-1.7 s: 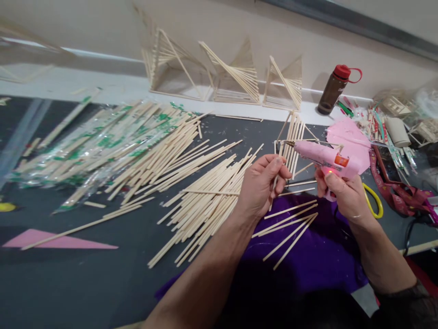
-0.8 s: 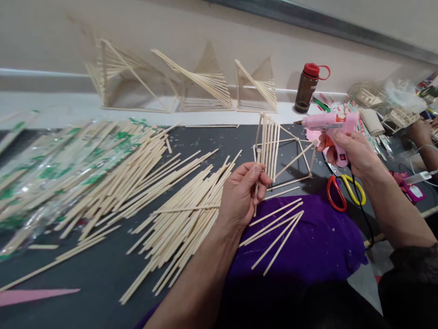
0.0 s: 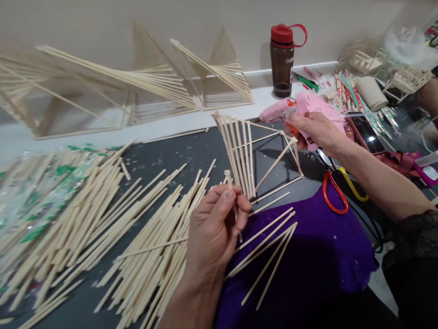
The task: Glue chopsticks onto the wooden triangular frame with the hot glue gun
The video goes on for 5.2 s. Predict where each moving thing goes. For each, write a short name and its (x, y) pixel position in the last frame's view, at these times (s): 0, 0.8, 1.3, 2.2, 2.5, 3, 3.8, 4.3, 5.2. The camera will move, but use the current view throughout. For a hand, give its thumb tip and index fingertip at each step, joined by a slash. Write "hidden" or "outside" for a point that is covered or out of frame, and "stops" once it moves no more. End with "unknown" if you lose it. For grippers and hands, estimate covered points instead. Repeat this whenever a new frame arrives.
pink hot glue gun: (290, 110) (288, 110) (289, 109) (288, 110) (287, 108) (343, 116) (332, 146) (334, 148) (337, 152)
wooden chopstick: (234, 204) (236, 204) (236, 204) (239, 206) (239, 206) (242, 206) (248, 208) (253, 214) (281, 215)
left hand: (238, 188)/(240, 193) (239, 189)/(242, 194) (239, 188)/(242, 194) (245, 189)/(246, 194) (246, 190)/(248, 195) (250, 191)/(249, 194) (255, 192)/(254, 193) (266, 200)/(261, 201) (294, 200)/(285, 199)
right hand: (279, 113)/(291, 134) (276, 115)/(288, 136) (278, 114)/(288, 135) (275, 115)/(287, 135) (275, 113)/(287, 134) (335, 131)/(337, 126) (340, 154)/(340, 144) (339, 167)/(334, 163) (358, 154)/(354, 153)

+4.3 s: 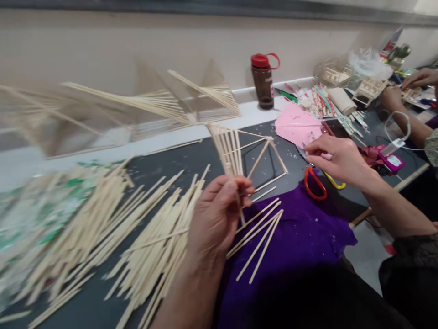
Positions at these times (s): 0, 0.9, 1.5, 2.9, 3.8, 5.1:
pink hot glue gun: (313, 148) (316, 151) (328, 124) (306, 137) hidden hidden
wooden chopstick: (237, 194) (261, 196) (259, 197) (254, 199) (255, 147) (253, 157)
left hand: (245, 181)/(244, 186) (268, 182)/(265, 186) (267, 185)/(264, 187) (253, 183)/(259, 185) (227, 154)/(230, 149) (221, 112)/(232, 121)
right hand: (308, 159)/(306, 157) (332, 151)/(330, 151) (331, 135)/(327, 133) (299, 166)/(294, 169) (247, 141)/(253, 147) (244, 142)/(248, 142)

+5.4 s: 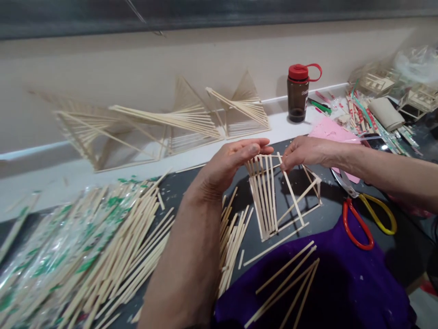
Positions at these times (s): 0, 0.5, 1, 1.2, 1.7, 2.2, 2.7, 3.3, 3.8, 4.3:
left hand: (263, 144)/(270, 143) (268, 151)/(271, 145) (270, 152)/(272, 146) (270, 151)/(271, 146) (271, 152)/(272, 146) (271, 151)/(272, 147) (270, 151)/(273, 146) (273, 158)/(272, 145) (262, 212)/(260, 216) (288, 231)/(299, 225)

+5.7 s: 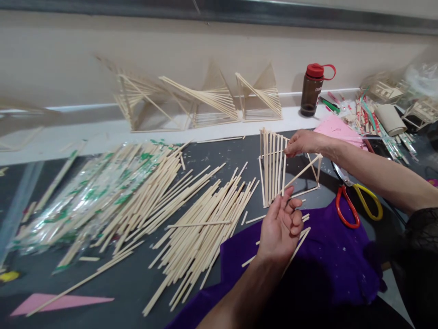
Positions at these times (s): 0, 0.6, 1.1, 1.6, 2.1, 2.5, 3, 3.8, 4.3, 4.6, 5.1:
right hand: (283, 153)/(287, 155) (283, 151)/(287, 153) (283, 150)/(287, 151) (282, 151)/(287, 151) (282, 151)/(287, 153) (285, 149)/(290, 153) (284, 140)/(279, 142) (284, 140)/(281, 145) (283, 135)/(279, 136) (287, 130)/(287, 132) (280, 135)/(285, 143)

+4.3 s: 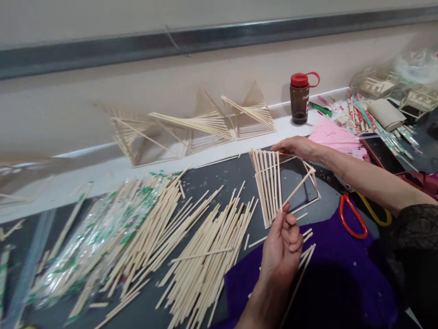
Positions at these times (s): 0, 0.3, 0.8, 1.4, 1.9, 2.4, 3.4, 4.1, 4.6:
wooden chopstick: (280, 181) (279, 180) (278, 181) (278, 181) (278, 181) (273, 181) (277, 183) (282, 176) (285, 173)
wooden triangular chopstick frame: (279, 184) (279, 183) (278, 184) (278, 184) (278, 184) (274, 184) (283, 184) (286, 179) (286, 176)
left hand: (282, 212)/(289, 208) (283, 209)/(287, 208) (282, 210)/(287, 208) (282, 211)/(287, 208) (281, 212)/(287, 208) (265, 214)/(274, 209) (253, 207)/(263, 205) (265, 201)/(275, 203) (279, 199)/(287, 201)
right hand: (277, 149)/(273, 152) (280, 143)/(280, 146) (273, 151)/(280, 158) (272, 152)/(280, 158) (273, 152)/(281, 158) (278, 143)/(277, 155) (296, 158)/(293, 163) (296, 151)/(293, 153) (289, 141)/(285, 144)

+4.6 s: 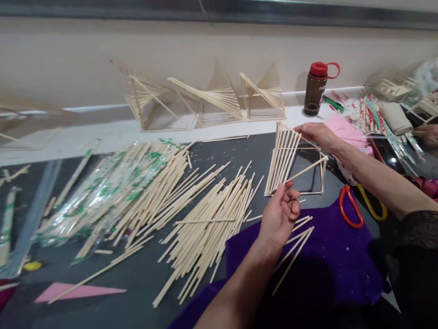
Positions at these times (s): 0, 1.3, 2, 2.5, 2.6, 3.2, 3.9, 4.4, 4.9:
wooden chopstick: (292, 158) (297, 161) (297, 161) (298, 159) (298, 159) (299, 160) (301, 159) (300, 157) (297, 159)
left hand: (284, 181)/(291, 184) (290, 180)/(299, 183) (290, 181)/(301, 186) (292, 181)/(301, 189) (292, 181)/(302, 190) (295, 181)/(306, 190) (290, 164)/(281, 162) (304, 172)/(303, 164) (304, 169)/(302, 163)
right hand: (300, 129)/(296, 131) (334, 185)/(337, 180) (295, 170)/(297, 175) (291, 174)/(296, 177) (292, 174)/(295, 177) (292, 176)/(297, 178) (298, 176)/(299, 181) (300, 179)/(301, 184) (305, 168)/(308, 178)

